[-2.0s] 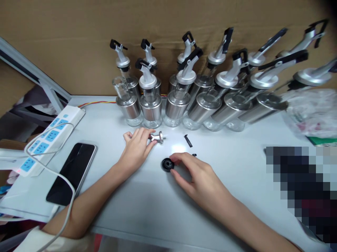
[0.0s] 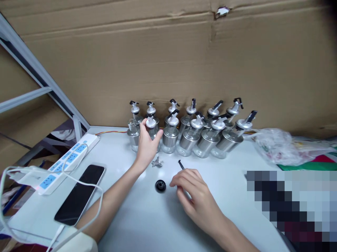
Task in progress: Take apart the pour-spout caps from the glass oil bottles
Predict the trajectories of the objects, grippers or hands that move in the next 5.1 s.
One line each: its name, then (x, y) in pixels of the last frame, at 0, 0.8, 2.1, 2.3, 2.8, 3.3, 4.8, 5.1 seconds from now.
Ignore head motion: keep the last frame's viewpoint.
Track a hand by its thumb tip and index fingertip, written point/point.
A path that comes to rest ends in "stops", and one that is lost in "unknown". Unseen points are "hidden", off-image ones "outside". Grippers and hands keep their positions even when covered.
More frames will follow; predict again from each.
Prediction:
steel-sleeved glass oil bottle: (153, 138) (158, 138) (147, 151) (145, 150) (152, 150) (148, 144) (153, 141) (152, 139)
silver pour spout: (151, 122) (184, 177) (183, 175) (182, 172) (193, 167) (191, 163) (189, 162) (188, 163)
round black stopper: hidden hidden (178, 171) (177, 169) (161, 147) (150, 133) (144, 123) (125, 116)
black plastic lever: (150, 116) (190, 185) (190, 177) (191, 177) (196, 173) (200, 168) (199, 167) (197, 168)
left hand: (159, 129)/(151, 121) (185, 162)/(184, 169) (167, 163)/(171, 168) (167, 161)/(169, 166) (174, 152)/(164, 149) (162, 134)/(156, 133) (153, 122)/(144, 117) (131, 114)/(127, 112)
right hand: (181, 184)/(172, 189) (187, 170)/(181, 188) (184, 182)/(182, 183) (185, 177)/(181, 176) (198, 171)/(191, 168) (197, 168)/(191, 167) (194, 166)/(191, 165) (193, 168)/(190, 166)

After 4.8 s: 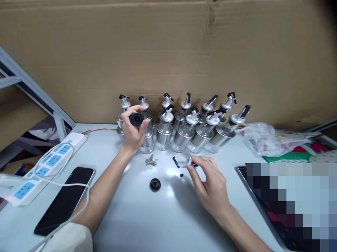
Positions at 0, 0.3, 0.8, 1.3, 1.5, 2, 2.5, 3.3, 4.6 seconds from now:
silver pour spout: (184, 160) (183, 161) (182, 162) (187, 158) (191, 156) (182, 161) (174, 167) (162, 181) (163, 188)
round black stopper: (136, 120) (113, 113) (136, 123) (159, 160) (148, 175) (150, 167) (148, 182) hidden hidden
black plastic lever: (194, 165) (193, 167) (191, 167) (197, 164) (201, 162) (191, 165) (183, 171) (175, 178) (174, 184)
left hand: (146, 119)/(135, 113) (120, 110)/(116, 108) (146, 122)/(136, 118) (166, 160)/(158, 156) (155, 176)/(151, 171) (148, 172)/(151, 166) (142, 182)/(149, 183) (155, 181)/(150, 184) (155, 186)/(153, 192)
right hand: (190, 164)/(186, 163) (188, 166)/(186, 165) (188, 168)/(185, 167) (192, 164)/(190, 162) (194, 162)/(192, 159) (187, 166)/(183, 163) (179, 172)/(176, 170) (172, 182)/(162, 178) (175, 180)/(168, 185)

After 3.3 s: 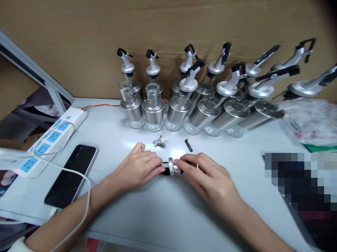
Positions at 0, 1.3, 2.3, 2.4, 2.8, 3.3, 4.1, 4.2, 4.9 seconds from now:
silver pour spout: (173, 167) (175, 177) (171, 170) stops
black plastic lever: (190, 165) (189, 173) (196, 142) (195, 142) (195, 140) (194, 143) (189, 144) stops
left hand: (165, 167)/(158, 168) (165, 174)/(161, 179) (159, 168)/(159, 172) stops
right hand: (186, 170)/(173, 164) (192, 169)/(182, 173) (199, 149)/(193, 148) (198, 149)/(192, 147) (199, 149)/(191, 141) (199, 149)/(192, 142) (192, 153)/(184, 148) (192, 153)/(185, 149) (190, 154)/(187, 144)

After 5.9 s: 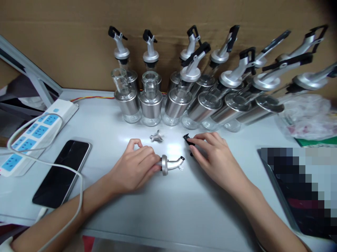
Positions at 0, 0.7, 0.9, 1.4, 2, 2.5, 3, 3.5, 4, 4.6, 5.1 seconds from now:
small black spout tip: (191, 155) (191, 155) (191, 155) (191, 155) (191, 155) (192, 155) (192, 159) (193, 163) stops
silver pour spout: (170, 165) (170, 166) (170, 168) (164, 166) (169, 167) (169, 168) (169, 167) (168, 162) (170, 163) (157, 143) (157, 142)
small black spout tip: (182, 158) (183, 161) (188, 159) (203, 155) (204, 150) (195, 154) (196, 158) (198, 163) stops
left hand: (157, 162)/(157, 166) (157, 161)/(158, 165) (158, 162)/(156, 168) (152, 156)/(156, 159) (157, 158)/(158, 161) (158, 159)/(159, 162) (158, 159)/(158, 161) (159, 157)/(156, 160) (160, 161)/(154, 166) (151, 144)/(150, 146) (151, 144)/(149, 143)
right hand: (191, 147)/(186, 141) (183, 162)/(174, 165) (184, 165)/(183, 176) (204, 150)/(205, 169) (204, 151)/(201, 157) (201, 152)/(191, 154) (194, 156)/(191, 161) (200, 148)/(200, 159) (182, 166)/(182, 161) (191, 156)/(188, 156) (198, 150)/(195, 154)

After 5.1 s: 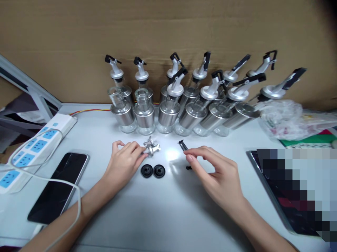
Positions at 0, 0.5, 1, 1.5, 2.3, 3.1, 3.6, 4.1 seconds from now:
steel-sleeved glass oil bottle: (168, 115) (168, 115) (168, 115) (164, 118) (187, 144) (186, 155) (182, 125) (169, 119)
silver pour spout: (175, 87) (175, 87) (175, 87) (174, 90) (220, 93) (237, 86) (300, 70) (197, 102)
black plastic lever: (179, 74) (179, 74) (179, 74) (175, 78) (235, 80) (238, 51) hidden (203, 96)
left hand: (146, 152)/(145, 151) (158, 173)/(157, 163) (159, 173)/(160, 171) (158, 165)/(164, 157) (202, 161)/(196, 131) (205, 177)/(200, 137) (204, 141)/(190, 115) (179, 124)/(176, 108)
right hand: (188, 156)/(186, 159) (190, 156)/(185, 159) (181, 107)/(178, 92) (164, 88)/(165, 85) (199, 62)/(208, 118) unknown

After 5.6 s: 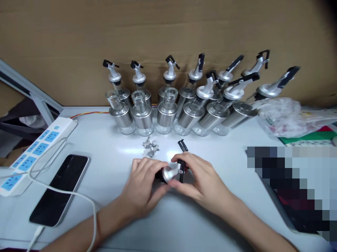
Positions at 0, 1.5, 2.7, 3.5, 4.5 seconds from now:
silver pour spout: (171, 173) (171, 195) (165, 191) (167, 193) (168, 193)
black plastic lever: (182, 170) (177, 183) (187, 143) (185, 142) (179, 142)
left hand: (167, 182)/(169, 167) (180, 206)/(166, 201) (174, 196)/(164, 189) (174, 197)/(167, 189) (178, 201)/(168, 190)
right hand: (167, 182)/(171, 164) (168, 182)/(180, 184) (189, 154)/(183, 137) (186, 154)/(178, 146) (182, 155)/(174, 149)

